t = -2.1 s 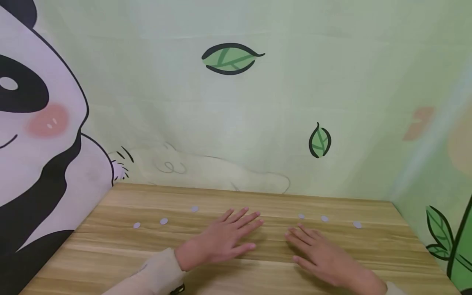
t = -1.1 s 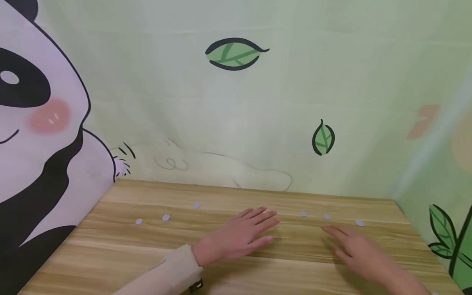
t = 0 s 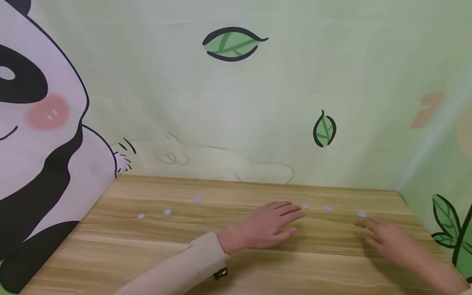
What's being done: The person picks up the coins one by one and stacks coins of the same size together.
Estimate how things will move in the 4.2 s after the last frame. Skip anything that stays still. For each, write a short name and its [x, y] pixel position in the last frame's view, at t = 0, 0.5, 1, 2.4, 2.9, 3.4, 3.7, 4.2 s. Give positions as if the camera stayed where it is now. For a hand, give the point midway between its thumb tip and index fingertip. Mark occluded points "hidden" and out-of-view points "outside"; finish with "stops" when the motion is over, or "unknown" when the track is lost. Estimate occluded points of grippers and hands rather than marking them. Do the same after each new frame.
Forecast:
large silver coin: [362, 214] [362, 214] [362, 214] [358, 217] [355, 220] stops
left hand: [293, 215] [305, 215] [322, 215] [338, 214] stops
right hand: [344, 223] [355, 219] [355, 213] [345, 212] [344, 215] stops

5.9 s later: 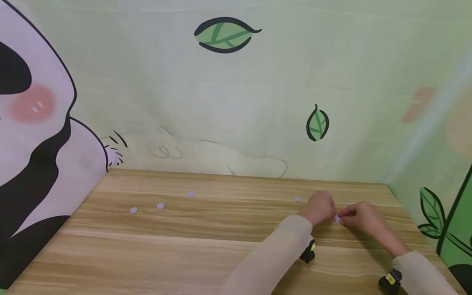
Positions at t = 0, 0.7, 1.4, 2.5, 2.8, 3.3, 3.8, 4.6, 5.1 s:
large silver coin: [338, 219] [330, 220] [327, 219] [325, 220] [323, 220] [318, 219] [318, 220] stops
right hand: [328, 213] [322, 214] [320, 215] [317, 215] [315, 215] [311, 215] [311, 214] stops

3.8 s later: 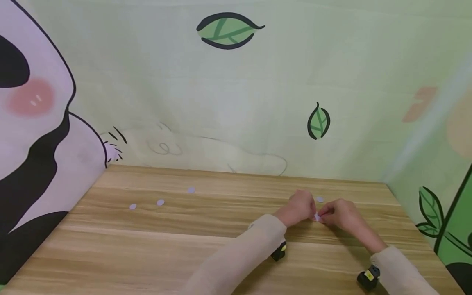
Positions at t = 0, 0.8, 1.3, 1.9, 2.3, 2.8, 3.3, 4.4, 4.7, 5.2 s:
large silver coin: [317, 218] [316, 217] [314, 218] [310, 217] [306, 216] [299, 214] [293, 213] [281, 215] [278, 216] [276, 216]
left hand: [306, 211] [305, 212] [303, 211] [299, 211] [296, 210] [289, 208] [285, 208] [273, 209] [270, 209] [269, 210]
right hand: [311, 213] [310, 213] [307, 213] [303, 212] [300, 211] [294, 210] [288, 209] [277, 210] [275, 210] [273, 211]

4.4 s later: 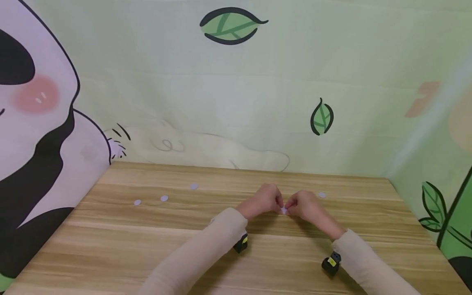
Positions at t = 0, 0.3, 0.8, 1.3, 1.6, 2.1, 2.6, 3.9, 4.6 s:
large silver coin: [284, 211] [280, 211] [279, 212] [279, 211] [278, 211] [270, 212] [268, 212] [258, 212] [256, 212]
left hand: [276, 205] [273, 205] [271, 206] [271, 206] [270, 206] [263, 206] [261, 206] [253, 207] [250, 208]
right hand: [280, 206] [277, 206] [276, 207] [275, 206] [274, 206] [268, 206] [266, 206] [257, 207] [254, 208]

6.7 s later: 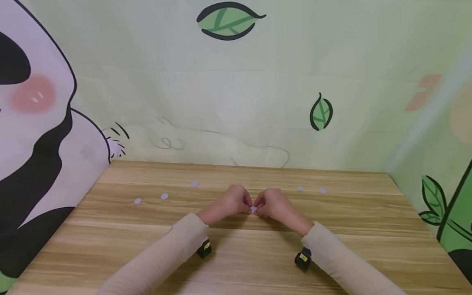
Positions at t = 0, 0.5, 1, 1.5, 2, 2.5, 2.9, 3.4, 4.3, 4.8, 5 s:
left hand: [247, 205] [226, 188] [200, 177] [192, 176] [192, 175] [192, 177] [194, 180] stops

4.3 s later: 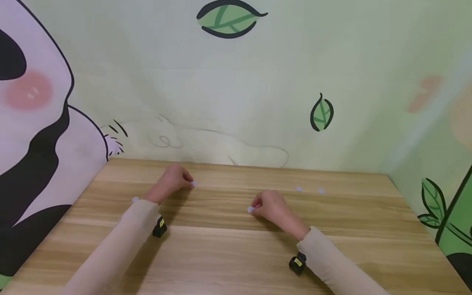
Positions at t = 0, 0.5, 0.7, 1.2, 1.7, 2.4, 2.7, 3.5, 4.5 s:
silver coin: [193, 184] [194, 184] [193, 184] [194, 184] [194, 184] [194, 185] [195, 185] [195, 184] [203, 186]
left hand: [194, 181] [195, 181] [195, 181] [195, 181] [196, 182] [195, 183] [195, 183] [196, 183] [204, 184]

